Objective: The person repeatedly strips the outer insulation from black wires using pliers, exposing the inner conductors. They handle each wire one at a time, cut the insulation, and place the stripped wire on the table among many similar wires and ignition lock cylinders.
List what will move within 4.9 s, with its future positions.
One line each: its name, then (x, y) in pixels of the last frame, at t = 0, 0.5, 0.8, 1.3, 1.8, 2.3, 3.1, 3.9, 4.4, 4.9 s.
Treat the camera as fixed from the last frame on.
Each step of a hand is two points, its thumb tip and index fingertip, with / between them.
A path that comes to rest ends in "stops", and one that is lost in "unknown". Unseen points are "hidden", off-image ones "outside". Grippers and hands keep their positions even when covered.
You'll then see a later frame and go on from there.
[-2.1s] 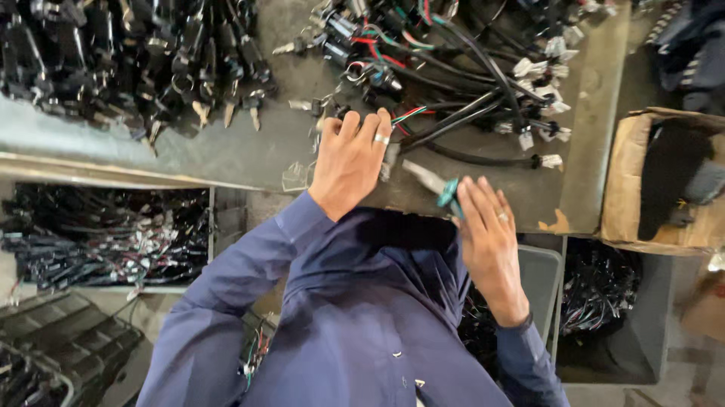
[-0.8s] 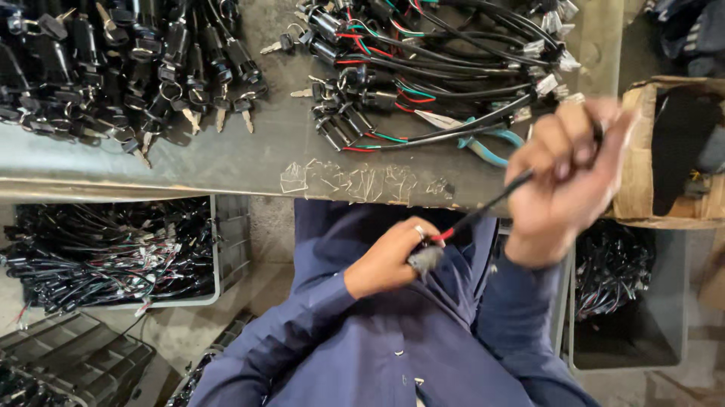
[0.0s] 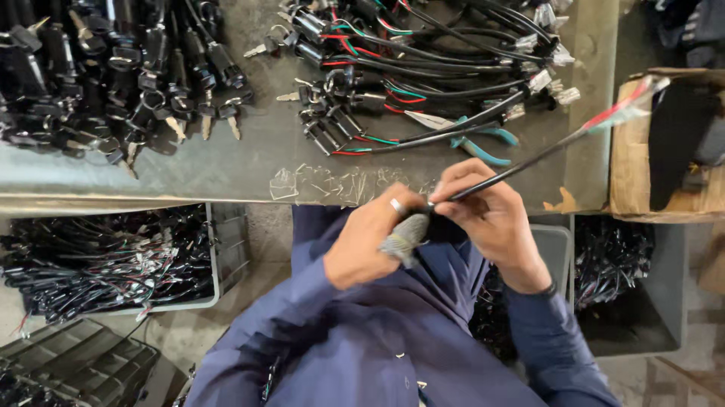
teal-handled needle-nose pliers: (462, 132) (462, 132) (462, 132) (462, 132) (462, 132) (462, 132) (462, 132) (491, 233) (460, 245) (448, 236)
black ignition lock with cable: (498, 177) (492, 206) (503, 235) (505, 224) (467, 165) (467, 184) (499, 206) (438, 138) (488, 229) (443, 168)
left hand: (412, 238)/(421, 200) (409, 244)/(422, 207) (417, 245)/(422, 215) (429, 251)/(440, 223) (416, 210)/(417, 193) (417, 231)/(421, 201) (438, 234)/(442, 217) (387, 183)/(393, 182) (417, 240)/(432, 227) (407, 246)/(409, 210)
right hand: (441, 205)/(442, 196) (429, 222)/(438, 211) (436, 239)/(441, 227) (440, 238)/(457, 201) (434, 245)/(432, 211) (415, 265)/(414, 228) (449, 238)/(446, 219) (479, 260)/(476, 233) (462, 253)/(451, 221) (459, 255)/(445, 219)

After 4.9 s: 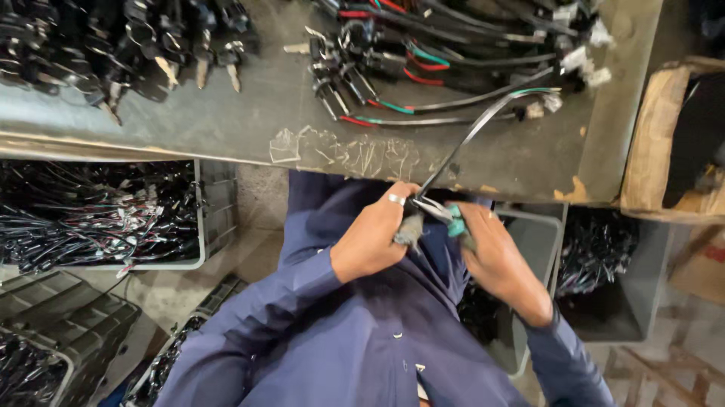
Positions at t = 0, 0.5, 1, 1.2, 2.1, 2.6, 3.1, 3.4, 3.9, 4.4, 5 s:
teal-handled needle-nose pliers: (455, 220) (447, 220) (435, 229) (430, 230) (471, 211) (459, 130) (469, 108) stops
black ignition lock with cable: (459, 148) (452, 154) (446, 152) (447, 153) (191, 53) hidden hidden hidden hidden hidden hidden
black ignition lock with cable: (408, 123) (408, 123) (408, 123) (408, 123) (408, 123) (397, 65) (491, 215) (510, 237) (518, 188) (510, 209) (497, 197)
left hand: (411, 227)/(417, 190) (411, 220)/(409, 202) (387, 207)/(385, 185) (380, 225)/(383, 195) (269, 107)/(221, 60) (326, 119)/(345, 74) (437, 253)/(450, 225) (443, 257)/(458, 240) (438, 218)/(445, 216) (416, 232)/(436, 199) (412, 235)/(436, 190)
right hand: (462, 241)/(453, 203) (453, 237)/(444, 208) (432, 239)/(437, 221) (425, 249)/(427, 220) (449, 203)/(461, 179) (463, 168)/(466, 141) (660, 165)/(609, 170) (659, 180)/(617, 180) (496, 211)/(477, 189) (452, 212)/(461, 205) (434, 201)/(433, 199)

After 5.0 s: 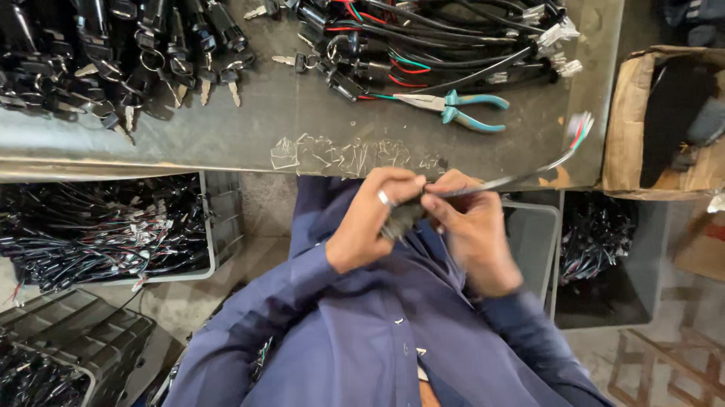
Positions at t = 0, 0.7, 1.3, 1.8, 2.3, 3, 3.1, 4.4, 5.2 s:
teal-handled needle-nose pliers: (451, 106) (451, 106) (451, 106) (469, 211) (453, 201) (441, 213) (437, 213) (428, 219) (439, 223)
black ignition lock with cable: (481, 188) (453, 150) (500, 147) (455, 111) (498, 173) (443, 136) (441, 136) (439, 131) (443, 197)
left hand: (408, 227)/(425, 185) (404, 197)/(404, 168) (437, 188)/(429, 156) (387, 152)/(401, 156) (414, 193)/(425, 175) (406, 209)/(403, 197) (402, 210)/(401, 197) (378, 214)/(380, 184) (408, 238)/(423, 192)
right hand: (425, 195)/(425, 194) (413, 229)/(408, 190) (429, 187)/(436, 160) (450, 224)/(459, 201) (451, 208)/(445, 183) (447, 231)/(433, 200) (444, 227)/(432, 200) (424, 233)/(428, 219) (424, 228)/(424, 207)

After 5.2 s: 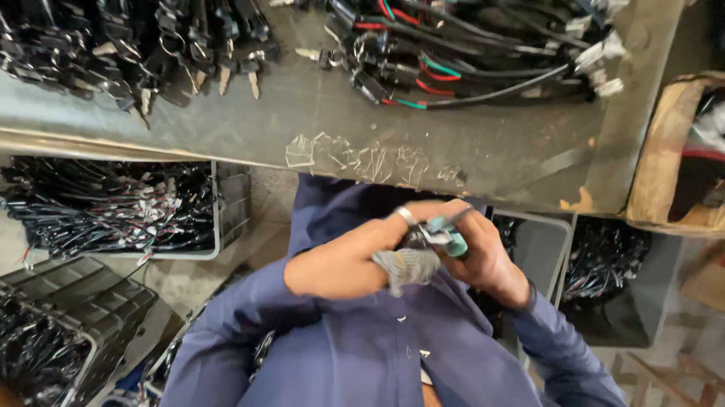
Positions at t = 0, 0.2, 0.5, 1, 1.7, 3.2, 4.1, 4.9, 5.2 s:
teal-handled needle-nose pliers: (450, 239) (438, 220) (475, 188) (472, 152) (482, 117) (482, 117) (482, 117) (482, 117) (505, 157)
black ignition lock with cable: (459, 216) (451, 126) (263, 111) hidden hidden hidden hidden hidden hidden
black ignition lock with cable: (455, 103) (455, 103) (455, 103) (458, 98) (488, 210) (510, 202) (493, 143) (483, 138) (470, 98)
left hand: (418, 258)/(439, 212) (397, 219)/(404, 172) (290, 125)/(268, 79) (379, 120)/(394, 94) (455, 248)/(469, 225) (428, 223)/(454, 182) (419, 182)/(426, 156) (426, 175)/(434, 160) (405, 163)/(408, 155)
right hand: (434, 241)/(436, 221) (425, 230)/(434, 214) (459, 195)/(473, 174) (476, 165)/(490, 125) (663, 174)/(603, 192) (451, 204)/(460, 196) (432, 212)/(431, 180) (465, 167)/(488, 144) (486, 163)/(514, 150)

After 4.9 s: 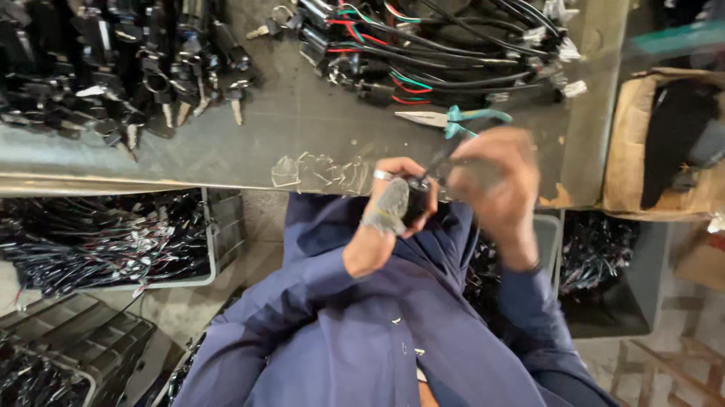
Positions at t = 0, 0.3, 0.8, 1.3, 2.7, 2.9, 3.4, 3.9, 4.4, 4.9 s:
teal-handled needle-nose pliers: (454, 121) (481, 160) (447, 228) (444, 223) (419, 233) (428, 241) (448, 144) (457, 126) stops
black ignition lock with cable: (455, 145) (441, 108) (491, 202) (437, 136) (438, 156) (458, 189) (208, 20) (240, 19) stops
black ignition lock with cable: hidden hidden hidden hidden hidden hidden hidden outside (482, 224) (514, 207)
left hand: (407, 184)/(412, 169) (386, 174)/(388, 166) (411, 222)/(426, 203) (402, 226)/(405, 196) (384, 232)/(386, 195) (399, 244)/(402, 208) (276, 85)/(267, 36) (342, 53)/(342, 22) (446, 246)/(453, 229) (433, 244)/(439, 231)
right hand: (442, 173)/(462, 149) (463, 167)/(488, 153) (443, 237)/(443, 211) (456, 246)/(440, 208) (414, 247)/(413, 228) (411, 242)/(415, 226) (439, 180)/(461, 140) (458, 164)/(467, 129) (674, 178)/(591, 209) (722, 137)/(646, 162)

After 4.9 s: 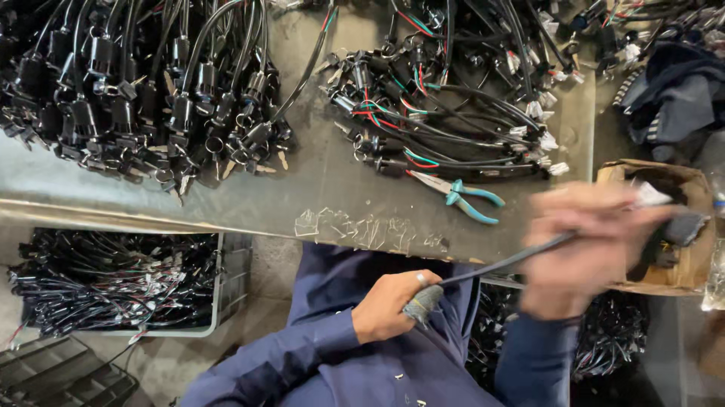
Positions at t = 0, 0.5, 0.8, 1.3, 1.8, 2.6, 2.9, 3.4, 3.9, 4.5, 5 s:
teal-handled needle-nose pliers: (455, 192) (455, 192) (455, 192) (455, 192) (458, 197) (454, 286) (458, 286) (468, 290) (484, 267) (473, 207) (473, 207)
black ignition lock with cable: (504, 263) (502, 255) (490, 256) (489, 251) (465, 216) (470, 257) (470, 263) (474, 281) (502, 252) (462, 221) (471, 232)
left hand: (434, 297)/(440, 284) (430, 277)/(431, 248) (426, 278)/(429, 251) (426, 276)/(430, 244) (416, 253)/(416, 239) (406, 268)/(415, 238) (406, 274)/(416, 240) (410, 278)/(422, 251) (410, 275)/(417, 252) (408, 255)/(398, 242) (418, 257)/(413, 238)
right hand: (661, 212)/(604, 228) (452, 268)/(451, 259) (437, 268)/(450, 247) (436, 266)/(449, 244) (457, 211)/(479, 181) (453, 307)/(444, 278) (460, 306)/(449, 281) (473, 300)/(466, 280) (525, 280)/(515, 269) (416, 233)/(418, 226) (429, 266)/(423, 251)

